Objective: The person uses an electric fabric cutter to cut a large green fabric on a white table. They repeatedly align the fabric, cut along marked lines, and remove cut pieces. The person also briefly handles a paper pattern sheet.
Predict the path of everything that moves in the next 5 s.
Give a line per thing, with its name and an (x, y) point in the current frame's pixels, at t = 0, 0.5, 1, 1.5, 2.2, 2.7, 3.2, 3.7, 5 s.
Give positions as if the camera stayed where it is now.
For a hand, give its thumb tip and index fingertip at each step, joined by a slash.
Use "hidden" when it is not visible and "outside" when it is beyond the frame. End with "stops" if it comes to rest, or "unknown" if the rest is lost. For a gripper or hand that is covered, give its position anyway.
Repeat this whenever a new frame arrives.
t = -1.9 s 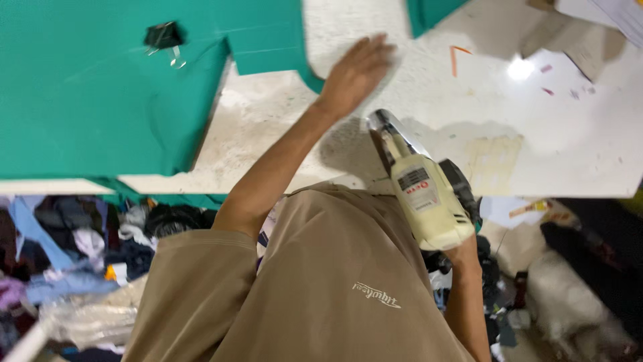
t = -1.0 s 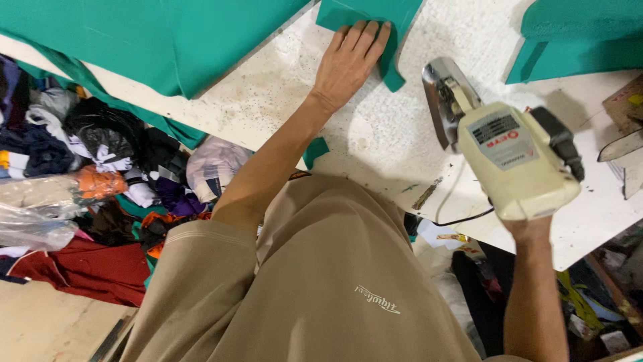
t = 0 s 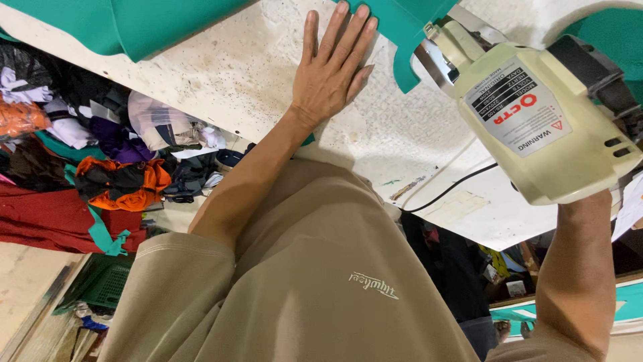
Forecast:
cream electric fabric cutter: (532, 116) (523, 109) (507, 92) (495, 70) (491, 58) (502, 65) (544, 132) (509, 165) (524, 153)
large green fabric stack: (131, 20) (131, 20) (131, 20) (131, 20) (131, 20) (131, 20) (131, 20) (131, 20) (101, 36)
hook-shaped green fabric strip: (404, 42) (404, 42) (404, 42) (404, 42) (404, 42) (375, 37) (396, 6) stops
left hand: (367, 66)/(370, 28) (374, 70)/(381, 31) (378, 74)/(386, 35) (370, 51)/(358, 13) (374, 15)/(358, 6) (326, 26)/(308, 10) outside outside (318, 74)/(315, 40)
right hand: (528, 134)/(552, 104) (519, 129)/(547, 96) (495, 109)/(523, 71) (479, 98)/(507, 55) (466, 90)/(493, 43) (489, 100)/(522, 55) (492, 161)/(515, 147) (462, 177)/(480, 173) (474, 164)/(487, 167)

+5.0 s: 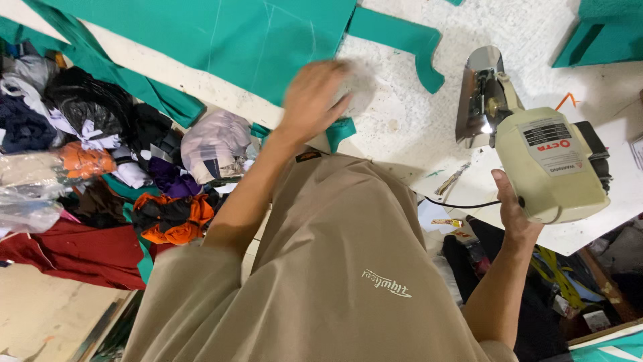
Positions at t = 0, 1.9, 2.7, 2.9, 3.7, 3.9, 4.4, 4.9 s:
cream electric fabric cutter: (541, 156) (500, 163) (490, 179) (527, 171) (553, 51) (555, 50) (573, 54) (567, 56)
large green fabric stack: (221, 40) (236, 21) (227, 12) stops
hook-shaped green fabric strip: (404, 36) (404, 36) (404, 36) (404, 36) (451, 36) (460, 47) (476, 51) (476, 51)
left hand: (349, 95)/(349, 67) (308, 28)/outside unknown
right hand: (494, 171)/(508, 174) (467, 185)/(483, 176) (476, 204)/(473, 192) (514, 192)/(516, 178) (563, 74)/(557, 55) (566, 73)/(560, 51) (563, 69)/(558, 48) (562, 66)/(559, 43)

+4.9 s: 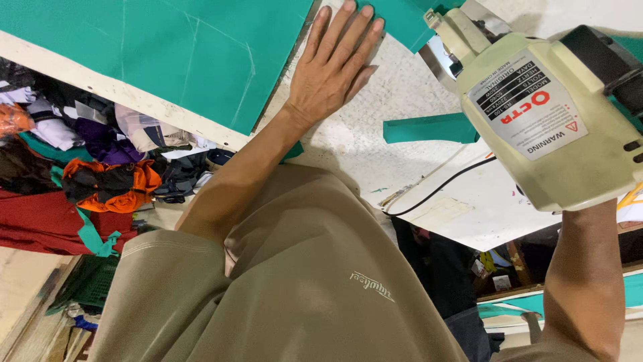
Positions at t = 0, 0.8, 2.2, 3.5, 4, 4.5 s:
cream electric fabric cutter: (543, 116) (539, 93) (500, 25) outside outside outside
large green fabric stack: (166, 50) (166, 50) (212, 38) hidden hidden outside
left hand: (366, 65)/(375, 27) (363, 53)/outside (375, 59)/(370, 5) unknown
right hand: (535, 125)/(539, 98) (521, 103)/(526, 71) (475, 29)/outside outside outside outside

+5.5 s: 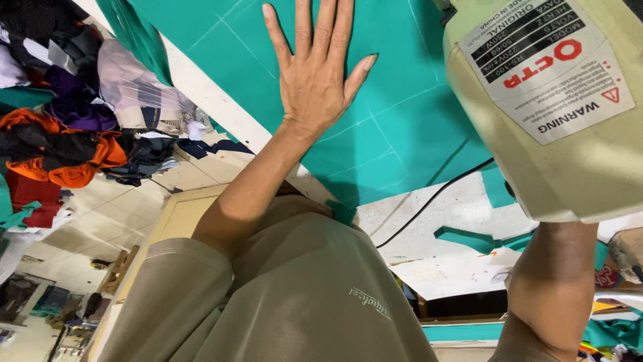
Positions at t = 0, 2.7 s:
cream electric fabric cutter: (551, 96) outside
left hand: (371, 57)/outside (332, 22)/outside
right hand: (542, 83)/(571, 27) (371, 14)/outside

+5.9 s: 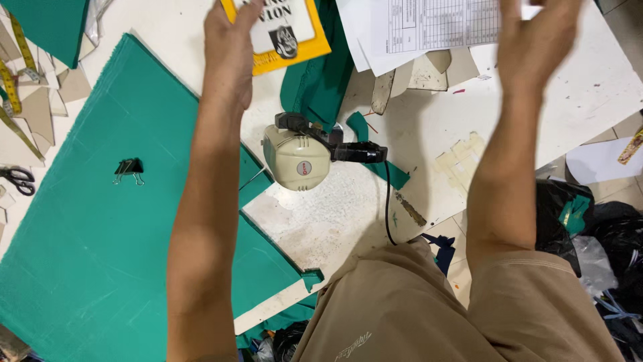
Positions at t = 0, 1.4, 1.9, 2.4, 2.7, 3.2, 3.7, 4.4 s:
cream electric fabric cutter: (301, 156) (301, 156) (301, 156) (301, 156) (301, 156) (272, 175) (298, 169) (283, 163)
printed paper pattern sheet: (437, 25) (495, 30) (452, 32) (417, 45) stops
yellow and white receipt book: (279, 32) (375, 24) (352, 28) stops
left hand: (256, 7)/(256, 2) outside (350, 1)/outside (238, 74)/(228, 40) (173, 219)/(162, 205) (247, 286)/(237, 278) (257, 271)/(242, 265) (259, 260)/(246, 251)
right hand: outside (575, 8)/(575, 9) (523, 8)/(531, 5) (564, 12)/(567, 3) (456, 103)/(465, 83) (326, 208)/(322, 154) (318, 195)/(324, 175) (302, 195)/(313, 170)

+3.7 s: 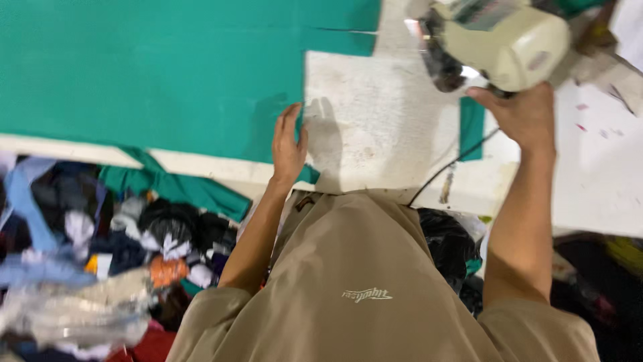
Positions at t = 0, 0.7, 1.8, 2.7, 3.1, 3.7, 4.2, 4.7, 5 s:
cream electric fabric cutter: (497, 42) (473, 24) (429, 21) stops
printed paper pattern sheet: (629, 25) (629, 25) (629, 25) (629, 25) (611, 39) (552, 38) (550, 48) (549, 48) (555, 47)
left hand: (303, 122)/(297, 102) (314, 113)/(310, 92) (338, 115)/(338, 91) (330, 120)/(323, 100) (345, 115)/(345, 87) (347, 119)/(344, 95) (347, 119)/(348, 93) (347, 120)/(350, 94) (345, 122)/(346, 97)
right hand: (467, 93)/(488, 79) (447, 79)/(473, 65) (428, 71)/(459, 36) outside outside (535, 67)/(527, 75) (525, 71)/(516, 71) (516, 68)/(511, 65) (518, 65)/(518, 60)

